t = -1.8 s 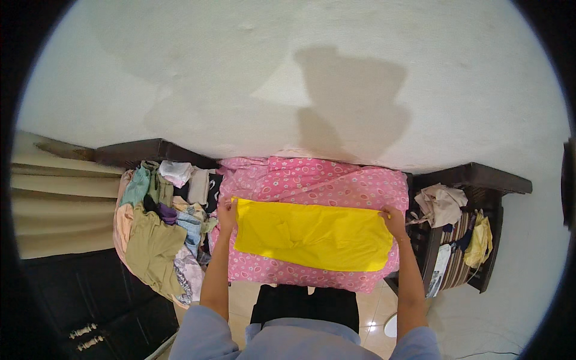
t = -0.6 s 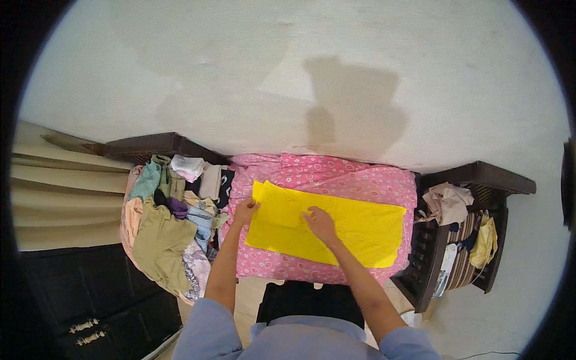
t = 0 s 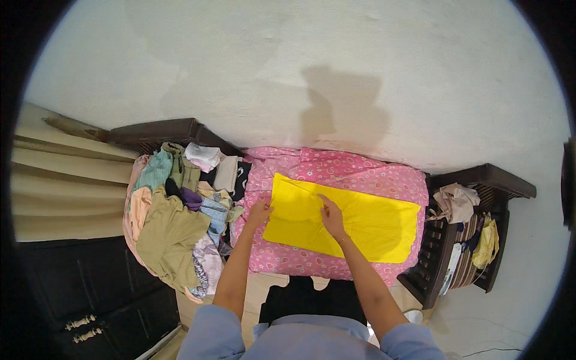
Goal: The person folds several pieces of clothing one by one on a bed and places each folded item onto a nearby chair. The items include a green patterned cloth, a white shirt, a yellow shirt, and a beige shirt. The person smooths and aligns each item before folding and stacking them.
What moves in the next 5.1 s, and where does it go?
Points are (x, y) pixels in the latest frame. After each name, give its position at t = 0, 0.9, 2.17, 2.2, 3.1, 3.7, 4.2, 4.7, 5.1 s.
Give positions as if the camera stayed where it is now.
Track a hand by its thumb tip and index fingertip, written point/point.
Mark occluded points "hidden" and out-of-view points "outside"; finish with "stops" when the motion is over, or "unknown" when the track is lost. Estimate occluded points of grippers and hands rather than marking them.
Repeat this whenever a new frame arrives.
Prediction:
bright yellow shirt: (342, 220) (344, 221) (342, 225) (344, 225) (331, 220) (313, 216) stops
left hand: (274, 206)/(271, 206) (273, 198)/(272, 190) (335, 228)/(333, 209) (341, 233)/(340, 214) (304, 197)/(315, 194) (283, 211)/(283, 206) (281, 194)/(279, 190) (281, 224)/(283, 206) (274, 224)/(278, 206)
right hand: (319, 211)/(320, 200) (319, 220)/(315, 205) (405, 244)/(411, 244) (403, 243)/(408, 243) (362, 221)/(369, 207) (349, 231)/(356, 225) (356, 197)/(359, 188) (338, 245)/(345, 236) (340, 260)/(341, 252)

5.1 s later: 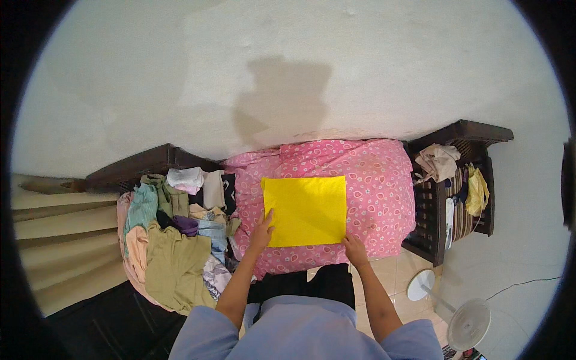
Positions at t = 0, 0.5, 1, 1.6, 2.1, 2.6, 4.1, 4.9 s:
bright yellow shirt: (305, 211) (306, 207) (323, 223) (440, 251) (472, 252) (457, 230) (463, 241) (463, 241)
left hand: (273, 227)/(272, 209) (308, 215)/(298, 202) (308, 217)/(319, 208) (384, 203)/(390, 190) (438, 215)/(437, 212) (436, 211)/(434, 210) (313, 246)/(296, 236) (202, 341)/(183, 343)
right hand: (345, 244)/(344, 236) (329, 215)/(332, 204) (318, 291)/(316, 269) (433, 270)/(433, 254) (456, 271)/(455, 260) (437, 251)/(438, 249) (397, 237)/(394, 229) (198, 254)/(196, 246)

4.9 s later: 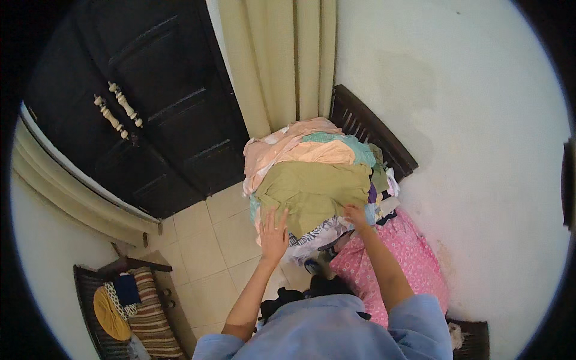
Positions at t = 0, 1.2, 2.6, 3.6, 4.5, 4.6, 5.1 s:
olive-beige shirt: (313, 191) (321, 267) (431, 341) (446, 323) (404, 282) (407, 283) (401, 286)
left hand: (285, 230)/(280, 210) (340, 253)/(348, 242) (401, 304)/(402, 295) (422, 299)/(420, 299) (359, 263)/(357, 263) (365, 254)/(364, 255) (350, 275)/(348, 269)
right hand: (346, 208)/(346, 205) (356, 276)/(346, 262) (474, 354)/(477, 348) (496, 315)/(497, 309) (390, 329)/(387, 325) (393, 329)/(390, 326) (397, 351)/(399, 346)

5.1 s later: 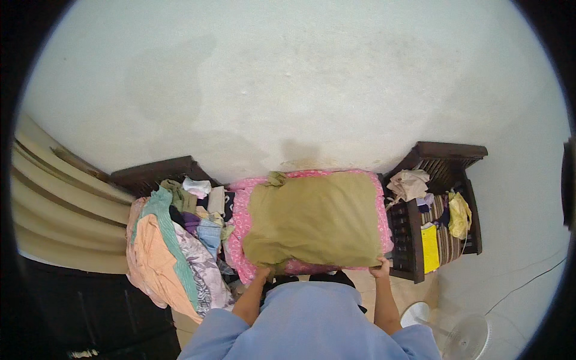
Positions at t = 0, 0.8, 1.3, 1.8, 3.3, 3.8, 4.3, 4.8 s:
olive-beige shirt: (313, 220) (321, 180) (317, 221) (319, 204) (314, 217) (317, 214) (311, 212) (308, 210)
left hand: (271, 264)/(267, 261) (203, 201)/(211, 194) (241, 277)/(243, 273) (240, 210)/(240, 208) (242, 247)/(241, 251) (260, 236)/(257, 231) (261, 209)/(256, 206) (263, 199)/(264, 200)
right hand: (380, 257)/(378, 251) (417, 199)/(416, 192) (397, 253)/(399, 251) (395, 216)/(393, 217) (389, 246)/(388, 244) (390, 240)/(393, 238) (275, 222)/(276, 215) (293, 207)/(294, 204)

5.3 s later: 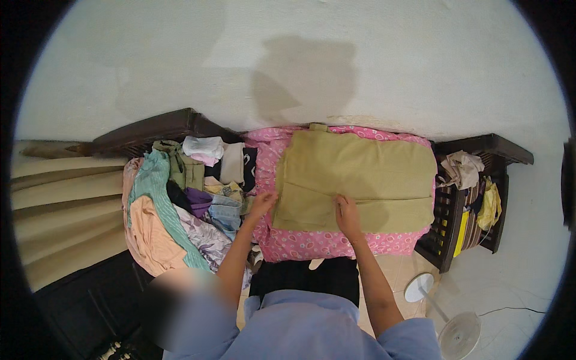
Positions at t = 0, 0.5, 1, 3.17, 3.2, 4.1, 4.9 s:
olive-beige shirt: (355, 182) (354, 182) (356, 181) (357, 203) (358, 203) (363, 202) (357, 198)
left hand: (275, 197)/(276, 197) (286, 184)/(284, 184) (306, 200)/(307, 185) (269, 168)/(261, 168) (270, 167)/(262, 166) (360, 178)/(359, 167) (293, 185)/(285, 179)
right hand: (337, 208)/(334, 200) (320, 221)/(318, 214) (340, 215)/(337, 207) (417, 180)/(418, 177) (417, 180)/(417, 177) (433, 179)/(435, 173) (325, 186)/(328, 185)

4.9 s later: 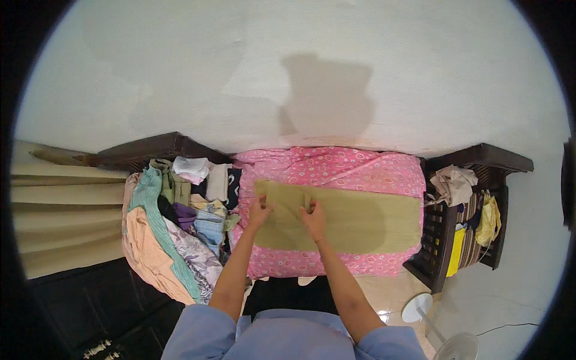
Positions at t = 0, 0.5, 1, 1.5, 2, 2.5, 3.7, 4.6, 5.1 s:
olive-beige shirt: (337, 219) (332, 218) (334, 219) (333, 218) (339, 221) (341, 221) (307, 215) stops
left hand: (273, 205)/(267, 198) (272, 224)/(267, 205) (269, 222)/(267, 221) (290, 218)/(288, 200) (356, 236)/(359, 217) (381, 245)/(388, 226) (273, 215)/(267, 204) (262, 196)/(258, 194) (263, 213)/(259, 211)
right hand: (303, 207)/(307, 205) (308, 208)/(306, 205) (312, 213)/(314, 200) (319, 214)/(322, 199) (408, 234)/(411, 233) (413, 230)/(410, 232) (359, 222)/(364, 215) (354, 194)/(354, 185) (354, 210)/(357, 212)

